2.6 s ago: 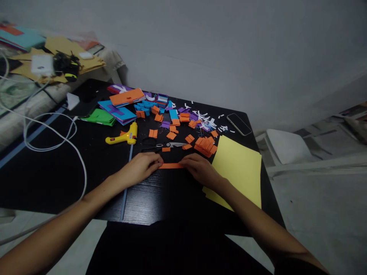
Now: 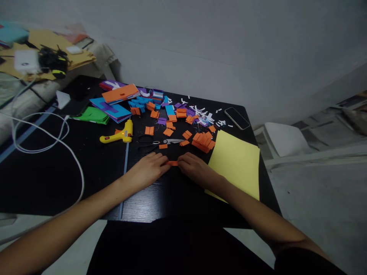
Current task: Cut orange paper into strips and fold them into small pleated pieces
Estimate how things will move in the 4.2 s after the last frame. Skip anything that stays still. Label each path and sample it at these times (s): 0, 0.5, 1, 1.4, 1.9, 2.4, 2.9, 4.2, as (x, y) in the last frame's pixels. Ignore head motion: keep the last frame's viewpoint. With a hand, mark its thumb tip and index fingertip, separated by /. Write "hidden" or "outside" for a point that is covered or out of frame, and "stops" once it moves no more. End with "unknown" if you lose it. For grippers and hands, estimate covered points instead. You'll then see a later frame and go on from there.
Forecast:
left hand: (166, 168)/(168, 168) (166, 169)/(171, 169) (167, 168)/(171, 169) (167, 168)/(172, 166) (167, 170)/(170, 169) (164, 177)/(173, 167) (164, 179)/(173, 167) (176, 178)/(175, 164)
right hand: (180, 166)/(178, 169) (179, 166)/(177, 168) (179, 167)/(177, 169) (179, 167)/(177, 168) (183, 170)/(180, 172) (183, 176)/(176, 165) (181, 175)/(176, 163) (194, 172)/(194, 162)

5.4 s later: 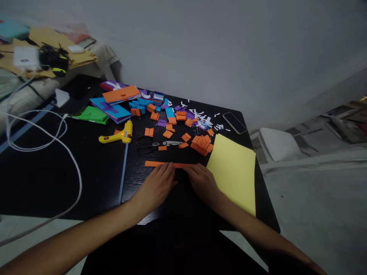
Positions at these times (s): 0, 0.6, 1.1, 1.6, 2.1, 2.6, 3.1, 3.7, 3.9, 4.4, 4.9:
left hand: (175, 181)/(175, 167) (172, 181)/(169, 166) (160, 181)/(156, 166) (160, 181)/(152, 165) (158, 180)/(153, 166) (157, 180)/(152, 166) (158, 179)/(154, 166) (162, 164)/(157, 165) (169, 163)/(171, 163) (177, 161)/(175, 157) (180, 162)/(177, 161)
right hand: (189, 172)/(182, 170) (183, 173)/(179, 163) (183, 173)/(179, 163) (183, 173)/(179, 163) (197, 173)/(196, 164) (163, 180)/(166, 164) (187, 175)/(190, 164) (193, 165)/(190, 162) (191, 165)/(187, 165) (187, 156)/(187, 146) (180, 161)/(178, 155)

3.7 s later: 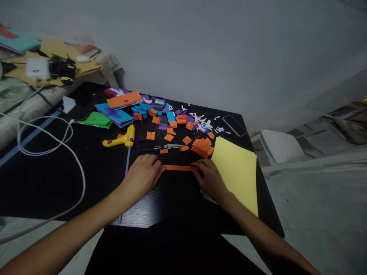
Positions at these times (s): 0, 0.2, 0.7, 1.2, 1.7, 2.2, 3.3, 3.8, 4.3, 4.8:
orange paper strip: (174, 168) (177, 168) (176, 162) (178, 166) (177, 167) (179, 173) (177, 171) (178, 160) stops
left hand: (163, 167)/(159, 168) (171, 166)/(172, 166) (178, 163)/(176, 160) (181, 164)/(178, 164) (180, 166)/(175, 166) (183, 176)/(175, 170) (180, 174)/(183, 156) (173, 156)/(175, 157) (175, 156)/(174, 154) (175, 160)/(173, 156)
right hand: (194, 168)/(191, 165) (192, 167)/(188, 167) (188, 158)/(187, 148) (181, 164)/(179, 158) (179, 165)/(179, 162) (178, 168)/(180, 164) (178, 166)/(180, 158) (177, 168)/(182, 155) (181, 161)/(181, 160) (183, 160)/(182, 157)

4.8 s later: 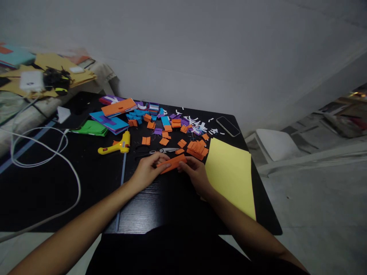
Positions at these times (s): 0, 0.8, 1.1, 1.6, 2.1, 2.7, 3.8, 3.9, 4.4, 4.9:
orange paper strip: (173, 163) (174, 164) (177, 165) (176, 165) (176, 163) (175, 166) (179, 177) stops
left hand: (171, 164)/(169, 160) (174, 172)/(173, 167) (175, 178)/(177, 179) (173, 177)/(175, 180) (171, 165)/(166, 176) (173, 170)/(173, 160) (174, 169)/(175, 167) (173, 169)/(175, 166) (173, 170)/(176, 167) (174, 172)/(175, 164)
right hand: (178, 163)/(178, 160) (181, 163)/(180, 154) (184, 159)/(185, 152) (184, 158)/(186, 153) (185, 162)/(183, 158) (181, 161)/(181, 160) (177, 168)/(176, 166) (177, 168)/(176, 166) (177, 168)/(176, 166) (179, 165)/(178, 163)

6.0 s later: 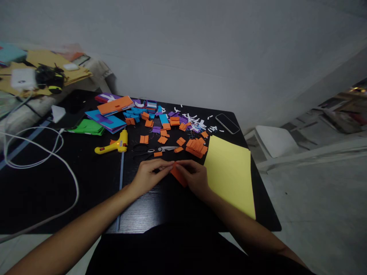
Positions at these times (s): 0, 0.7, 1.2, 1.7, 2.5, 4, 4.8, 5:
orange paper strip: (178, 174) (178, 175) (176, 173) (168, 162) (167, 160) (171, 160) stops
left hand: (172, 168)/(175, 164) (174, 167)/(173, 170) (171, 165)/(170, 168) (161, 155)/(160, 156) (158, 153)/(158, 154) (162, 152)/(161, 155) stops

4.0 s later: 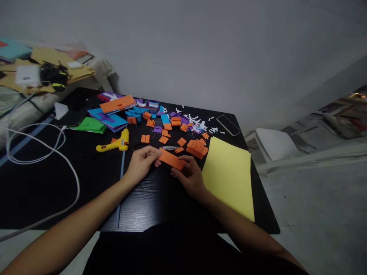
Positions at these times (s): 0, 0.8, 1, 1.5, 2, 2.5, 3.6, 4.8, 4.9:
orange paper strip: (171, 160) (172, 158) (173, 159) (171, 157) (172, 159) (172, 159) (170, 161) (168, 176) (168, 176)
left hand: (163, 152)/(161, 155) (163, 151)/(162, 155) (164, 152)/(163, 155) (161, 149)/(159, 151) (164, 152)/(162, 154) (164, 152)/(162, 154) (165, 152)/(162, 155) (172, 170)/(166, 175) (172, 169)/(165, 175)

